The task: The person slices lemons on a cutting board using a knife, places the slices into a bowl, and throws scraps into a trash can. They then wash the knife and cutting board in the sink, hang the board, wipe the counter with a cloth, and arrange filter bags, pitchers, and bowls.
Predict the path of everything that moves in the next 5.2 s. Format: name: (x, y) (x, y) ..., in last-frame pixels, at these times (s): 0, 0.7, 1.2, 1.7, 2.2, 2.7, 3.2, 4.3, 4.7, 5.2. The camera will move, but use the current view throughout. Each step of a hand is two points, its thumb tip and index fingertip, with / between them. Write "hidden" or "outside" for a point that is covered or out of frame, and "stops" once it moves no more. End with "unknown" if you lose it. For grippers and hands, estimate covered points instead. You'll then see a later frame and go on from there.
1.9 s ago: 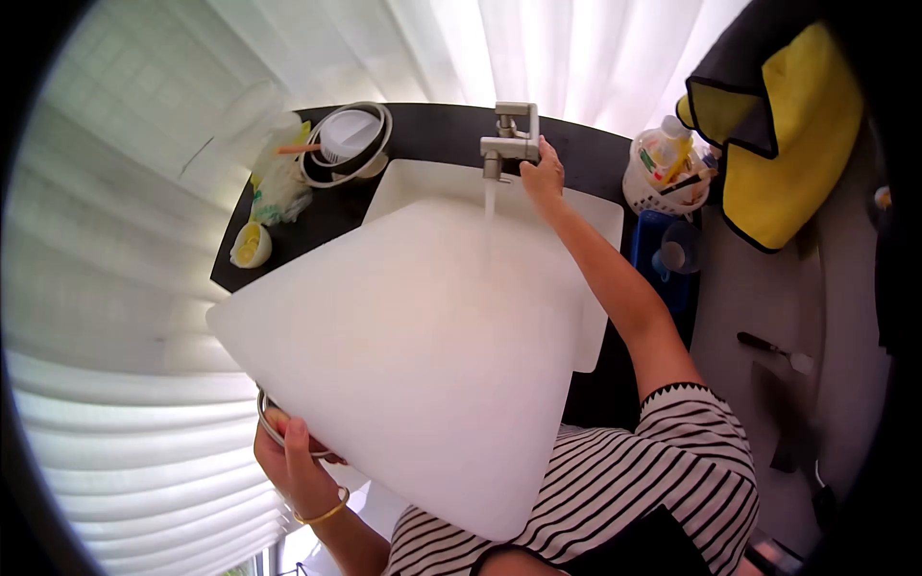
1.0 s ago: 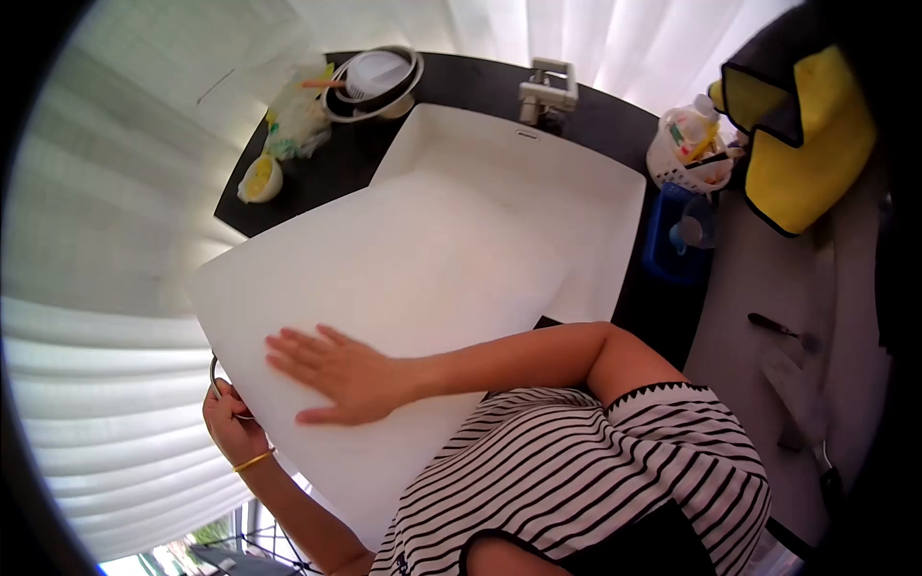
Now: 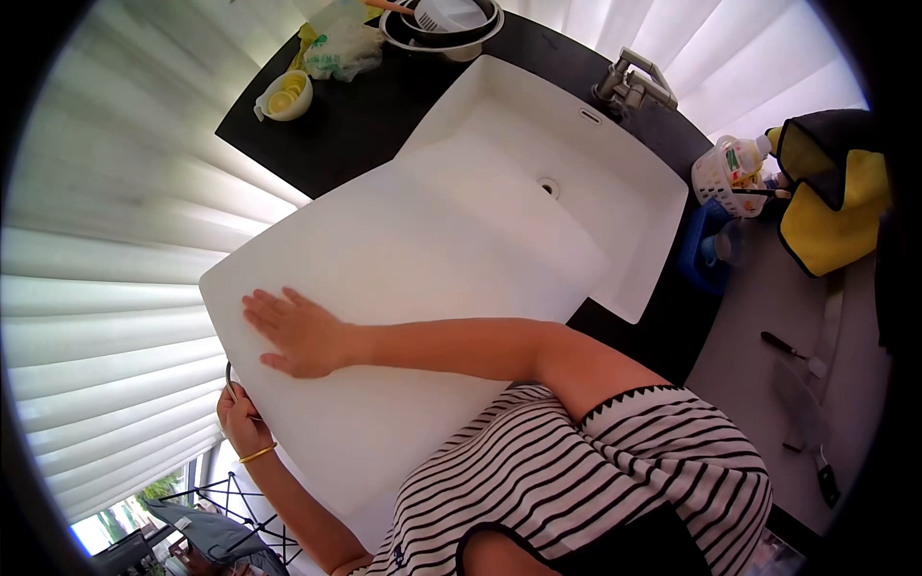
large white cutting board: (396, 295) (407, 298) (410, 300) (405, 297) (413, 299) outside (696, 136) (765, 498) (741, 482) (745, 463)
left hand: (253, 404)/(243, 401) (254, 399)/(247, 396) (256, 399)/(248, 392) (266, 406)/(256, 403) (233, 384)/(222, 382) unknown
right hand: (272, 351)/(259, 302) (325, 350)/(316, 298) (560, 209)/(569, 183) (459, 209)/(460, 188) (542, 203)/(554, 208) (598, 162)/(581, 146) (616, 334)/(629, 288) (617, 444)/(627, 459) (607, 454)/(609, 462) (601, 439)/(606, 456)

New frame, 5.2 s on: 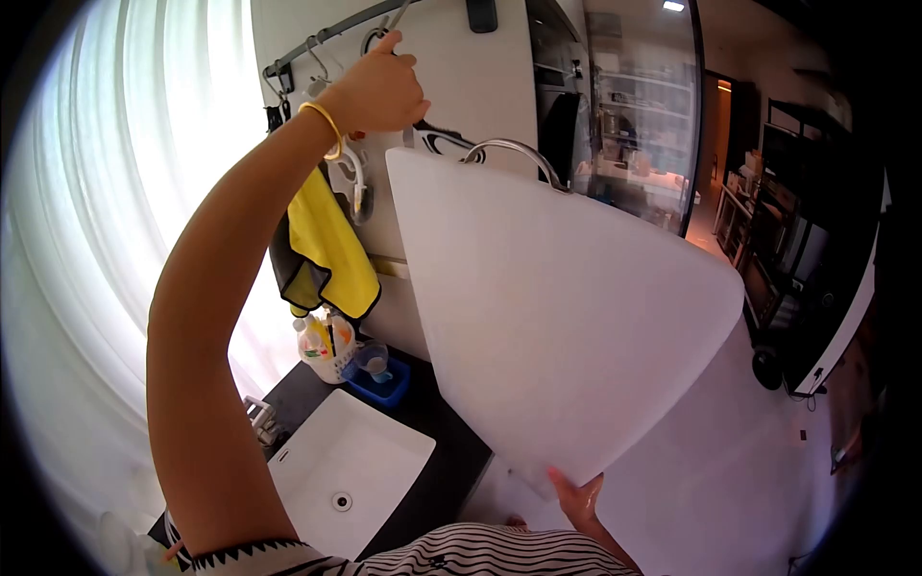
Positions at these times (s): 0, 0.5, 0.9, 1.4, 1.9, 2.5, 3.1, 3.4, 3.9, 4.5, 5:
large white cutting board: (555, 310) (533, 326) (536, 299) (479, 279) (468, 266) (437, 260) (444, 255) (443, 255) (437, 256) (417, 246) (410, 270)
black and white scissors: (421, 122) (323, 123) (320, 139) (335, 144) (365, 154) (381, 138) (363, 138) stops
yellow and gray towel: (324, 252) (324, 252) (324, 252) (324, 252) (324, 252) (324, 252) (324, 252) (324, 252) (308, 234) (319, 241) (311, 264)
white brush with gray sponge head: (357, 180) (357, 180) (357, 180) (357, 180) (357, 180) (357, 180) (357, 180) (329, 167) (353, 183) stops
left hand: (419, 100)/(388, 107) (335, 99)/(306, 103) (324, 111)/(307, 110) (337, 120)/(323, 118) (366, 120)/(355, 119) (374, 115)/(362, 117) (331, 122)/(287, 117) (322, 120)/(310, 114) (300, 201)/(300, 194) (302, 218)/(311, 198) (405, 479)/(406, 474)
right hand: (550, 470)/(568, 458) (554, 469)/(573, 451) (550, 452)/(559, 442) (502, 414)/(508, 410) (498, 388)/(502, 383) (487, 375)/(492, 370) (486, 372)/(491, 366) (482, 371)/(487, 364) (481, 360)/(486, 355) (459, 343)/(463, 341) (454, 339)/(458, 332)

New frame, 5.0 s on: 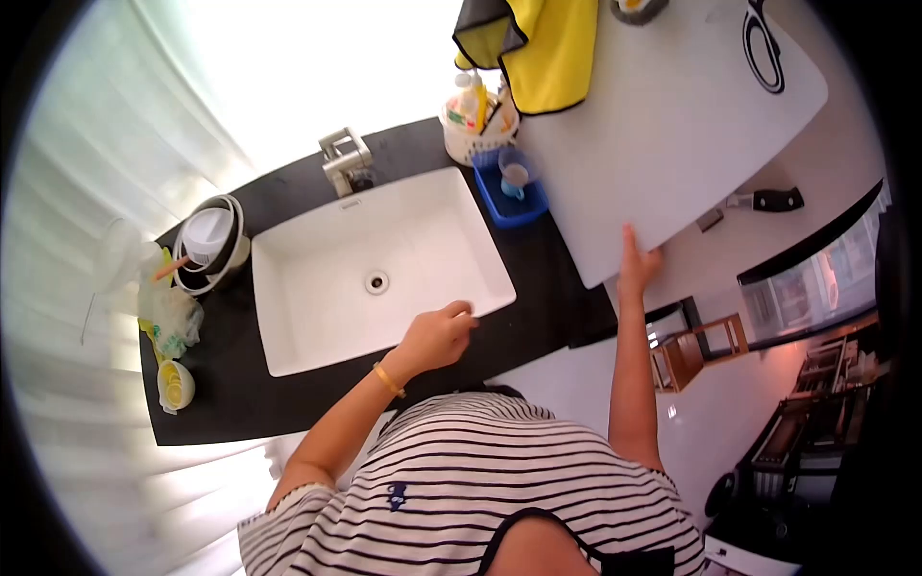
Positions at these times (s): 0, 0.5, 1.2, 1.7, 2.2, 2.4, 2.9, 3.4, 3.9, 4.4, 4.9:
large white cutting board: (655, 130) (573, 166) stops
crumpled clear plastic bag: (173, 317) (173, 317) (162, 328) (240, 360) (236, 376) (238, 396) (231, 348) (216, 323) stops
stacked steel bowls: (210, 246) (210, 246) (210, 246) (210, 246) (207, 247) (216, 241) (238, 221) stops
translucent plastic pitcher: (148, 274) (148, 274) (148, 274) (148, 274) (148, 274) (148, 274) (148, 274) (148, 274) (150, 293) (153, 248) (170, 244)
white filter bag with wire handle: (118, 256) (118, 256) (118, 256) (118, 256) (118, 256) (118, 256) (118, 256) (118, 256) (113, 260) (123, 214) (144, 204)
left hand: (466, 330)/(472, 326) (397, 405)/(398, 396) (180, 342)/(158, 320) (231, 374)/(221, 360) (227, 383)/(221, 375) (229, 403)/(220, 395) (221, 358)/(206, 341) (86, 278)/(80, 280) (96, 278)/(99, 282) (104, 227)/(109, 229) (116, 210)/(122, 219)
right hand: (626, 227)/(632, 223) (540, 308)/(548, 282) (293, 338)/(292, 327) (241, 353)/(243, 327) (229, 259)/(234, 261) (242, 245)/(242, 247) (253, 261)/(258, 263) (157, 343)/(155, 334) (171, 339)/(167, 335) (161, 348)/(160, 346) (165, 297)/(159, 291)

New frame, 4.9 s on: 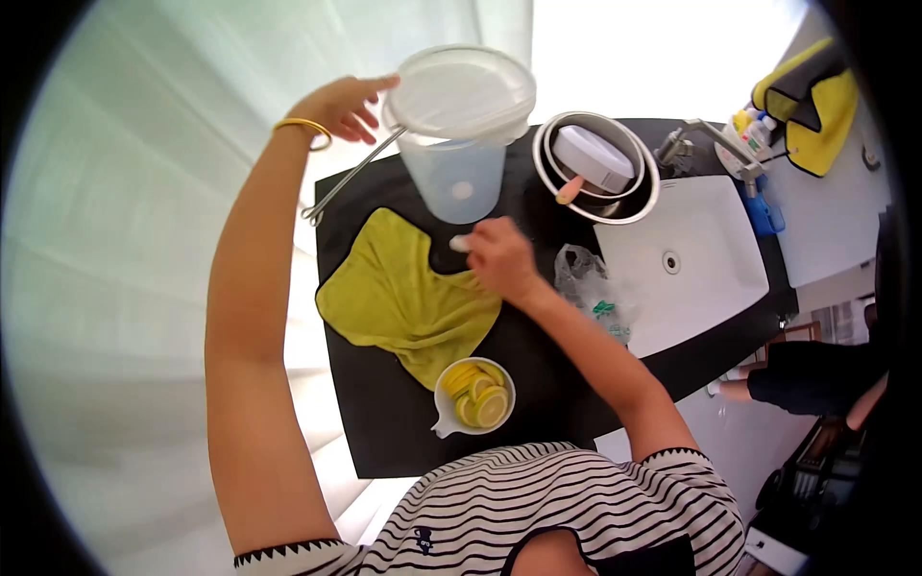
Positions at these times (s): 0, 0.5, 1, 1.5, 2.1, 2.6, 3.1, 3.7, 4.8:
crumpled clear plastic bag: (591, 292) (606, 303) (490, 247) (412, 261) stops
yellow-green cloth: (408, 300) (399, 305) (352, 316) (366, 406) (542, 343) (750, 339) (784, 294) (770, 299) (769, 303)
beige rectangular sponge: (465, 242) (530, 235) stops
white bowl of lemon slices: (474, 396) (474, 396) (474, 396) (478, 396) (608, 408) (762, 385) (781, 407) (771, 413) (770, 413)
left hand: (391, 85)/(370, 109) (432, 291)/(399, 255) (338, 303)/(334, 281) (397, 411)/(370, 377) (544, 365)/(545, 332) (736, 371)/(745, 352) (779, 308)/(780, 287) (769, 306)/(765, 281) (771, 317)/(770, 291)
right hand: (477, 254)/(473, 244) (559, 315)/(567, 276) (452, 269)/(432, 258) (505, 386)/(501, 352) (636, 405)/(619, 380) (772, 394)/(772, 373) (790, 420)/(789, 407) (779, 425)/(778, 410) (775, 423)/(773, 411)

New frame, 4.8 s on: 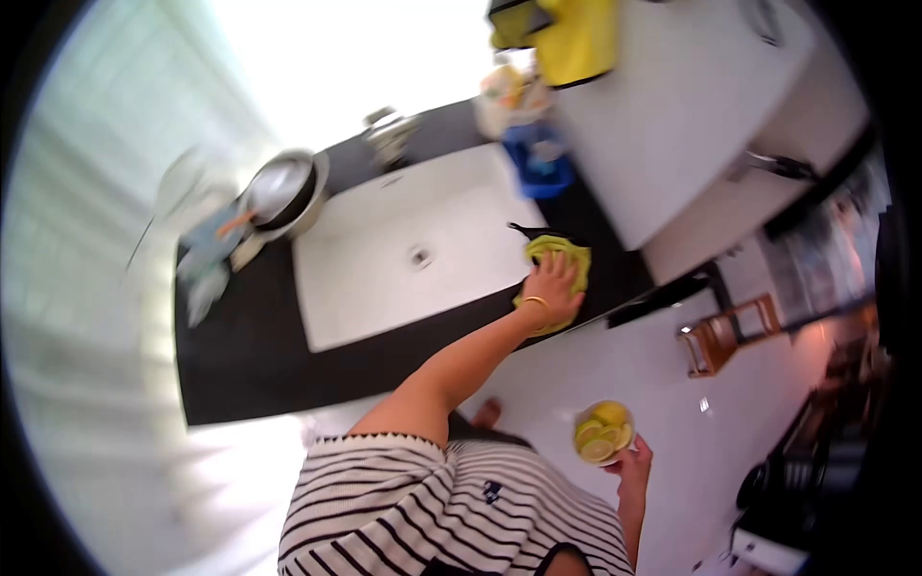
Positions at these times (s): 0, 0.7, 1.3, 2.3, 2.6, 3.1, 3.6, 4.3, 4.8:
white slotted pitcher lid: (277, 187) (277, 187) (277, 187) (277, 187) (317, 194) (302, 107) (279, 332) (244, 328) (244, 328)
orange-handled spoon: (236, 222) (236, 222) (236, 222) (236, 222) (236, 222) (236, 222) (236, 222) (236, 222) (254, 201)
small clear measuring cup: hidden hidden hidden hidden hidden (249, 229) (249, 229) (249, 229) (273, 218)
translucent plastic pitcher: (206, 238) (206, 238) (206, 238) (206, 238) (202, 248) (175, 256) stops
white filter bag with wire handle: (184, 184) (184, 184) (184, 184) (178, 188) (186, 188) (163, 166) (165, 134) (180, 169) (155, 152)
yellow-green cloth: (555, 276) (262, 454) (265, 451) (207, 448) stops
white bowl of lemon slices: (604, 432) (587, 478) (410, 458) (256, 421) stops
left hand: (578, 295)/(572, 260) (267, 453)/(242, 429) (259, 465)/(245, 437) (113, 274)/(101, 208) (121, 269)/(115, 233) (107, 248)/(98, 230) (107, 226)/(95, 212) (122, 253)/(111, 241) (86, 237)/(86, 232)
right hand: (616, 448)/(622, 428) (618, 483)/(614, 456) (455, 471)/(451, 429) (256, 262)/(255, 212) (256, 233)/(246, 183) (234, 129)/(242, 71) (255, 362)/(253, 307) (259, 279)/(259, 240) (271, 181)/(270, 179)

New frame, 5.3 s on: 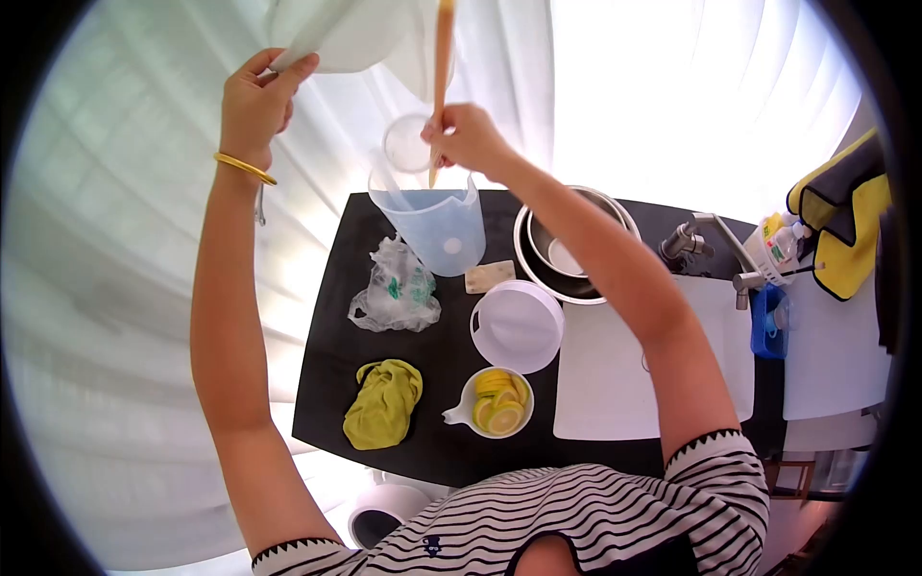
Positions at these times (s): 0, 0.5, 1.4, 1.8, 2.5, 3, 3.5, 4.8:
stacked steel bowls: (576, 245) (576, 245) (576, 245) (576, 245) (583, 266) (587, 270) (607, 275) (607, 275)
orange-handled spoon: (439, 94) (454, 207) (472, 222) stops
small clear measuring cup: (411, 144) (436, 219) hidden hidden hidden hidden hidden hidden
translucent plastic pitcher: (434, 220) (434, 220) (434, 220) (444, 220) (612, 239) (617, 247) (642, 254) (642, 254)
white filter bag with wire handle: (353, 29) (370, 56) (439, 165) (460, 107) (630, 207) (620, 213) (625, 214) (687, 123)
left hand: (319, 60)/(307, 63) (322, 116)/(314, 120) (400, 229)/(388, 202) (422, 174)/(396, 154) (577, 242)/(567, 215) (561, 262)/(572, 204) (552, 237)/(569, 188) (611, 179)/(609, 166)
right hand: (426, 134)/(432, 139) (449, 156)/(458, 148) (584, 230)/(588, 220) (628, 261)/(648, 242) (620, 268)/(622, 262) (621, 269)/(627, 269) (653, 271)/(653, 267) (705, 133)/(728, 140)

